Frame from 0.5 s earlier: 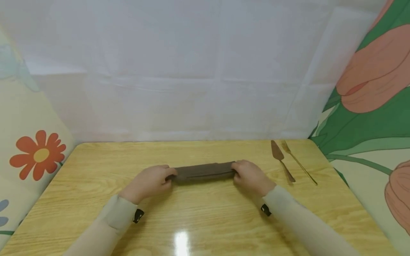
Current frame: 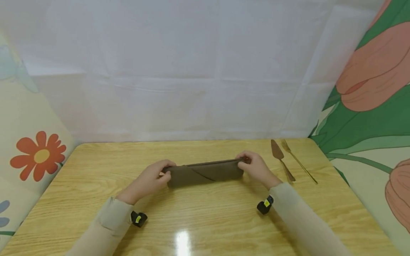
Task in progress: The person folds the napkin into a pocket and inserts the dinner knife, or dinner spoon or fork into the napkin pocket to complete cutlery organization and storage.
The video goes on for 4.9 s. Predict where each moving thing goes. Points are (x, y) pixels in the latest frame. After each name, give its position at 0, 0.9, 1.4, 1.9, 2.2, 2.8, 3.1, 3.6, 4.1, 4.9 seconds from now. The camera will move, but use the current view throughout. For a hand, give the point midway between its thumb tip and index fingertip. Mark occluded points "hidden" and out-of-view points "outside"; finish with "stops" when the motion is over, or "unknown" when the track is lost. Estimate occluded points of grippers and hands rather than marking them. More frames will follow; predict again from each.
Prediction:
left hand: (162, 169) (160, 167) (161, 169) (162, 171) (164, 176) (177, 191) (181, 196) (183, 198) (188, 192) (197, 205)
right hand: (223, 160) (219, 153) (223, 163) (222, 164) (218, 158) (204, 162) (201, 164) (200, 165) (211, 157) (266, 148)

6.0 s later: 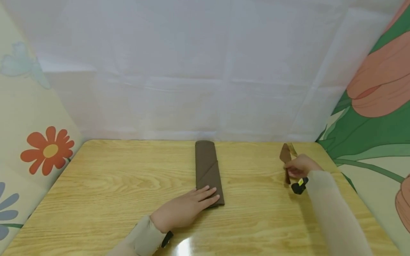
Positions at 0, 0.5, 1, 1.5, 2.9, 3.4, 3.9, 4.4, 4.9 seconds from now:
copper cake server knife: (286, 163) (281, 160) (268, 156) (246, 149) (203, 144) (203, 146) (205, 147) (201, 155) (203, 154)
right hand: (270, 167) (265, 162) (254, 159) (233, 155) (189, 149) (189, 152) (191, 153) (187, 161) (192, 149)

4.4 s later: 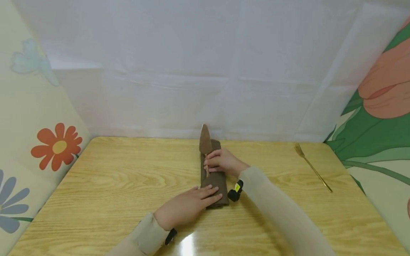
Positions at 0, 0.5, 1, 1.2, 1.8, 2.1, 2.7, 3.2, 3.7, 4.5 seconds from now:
copper cake server knife: (206, 154) (209, 153) (208, 164) (207, 167) (209, 166) (210, 167) (210, 168) (205, 168) stops
right hand: (192, 160) (198, 148) (197, 159) (197, 162) (200, 161) (201, 159) (200, 160) (197, 160) (203, 155) (262, 145)

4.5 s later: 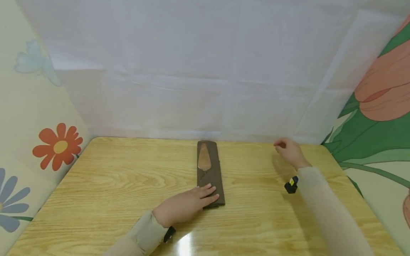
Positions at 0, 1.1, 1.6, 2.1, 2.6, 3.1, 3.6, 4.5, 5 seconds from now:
gold fork: hidden (307, 164) (304, 165) (299, 170) (291, 164) (277, 155) (259, 147) (232, 145) (225, 139)
left hand: (195, 197) (195, 198) (195, 198) (195, 197) (196, 197) (197, 199) (201, 203) (196, 198) (196, 198)
right hand: (261, 146) (294, 161) (293, 167) (281, 165) (274, 157) (261, 148) (245, 142) (220, 138) (213, 133)

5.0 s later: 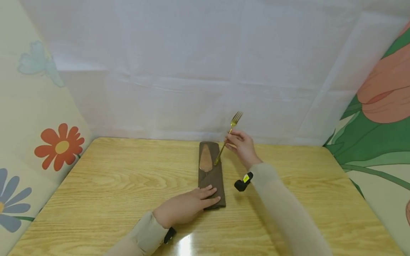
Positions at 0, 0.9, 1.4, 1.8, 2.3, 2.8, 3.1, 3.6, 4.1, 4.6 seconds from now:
gold fork: (226, 140) (219, 150) (217, 157) (218, 157) (218, 155) (217, 161) (215, 165) stops
right hand: (215, 134) (205, 145) (202, 153) (208, 141) (207, 141) (207, 147) (204, 154) (206, 159) stops

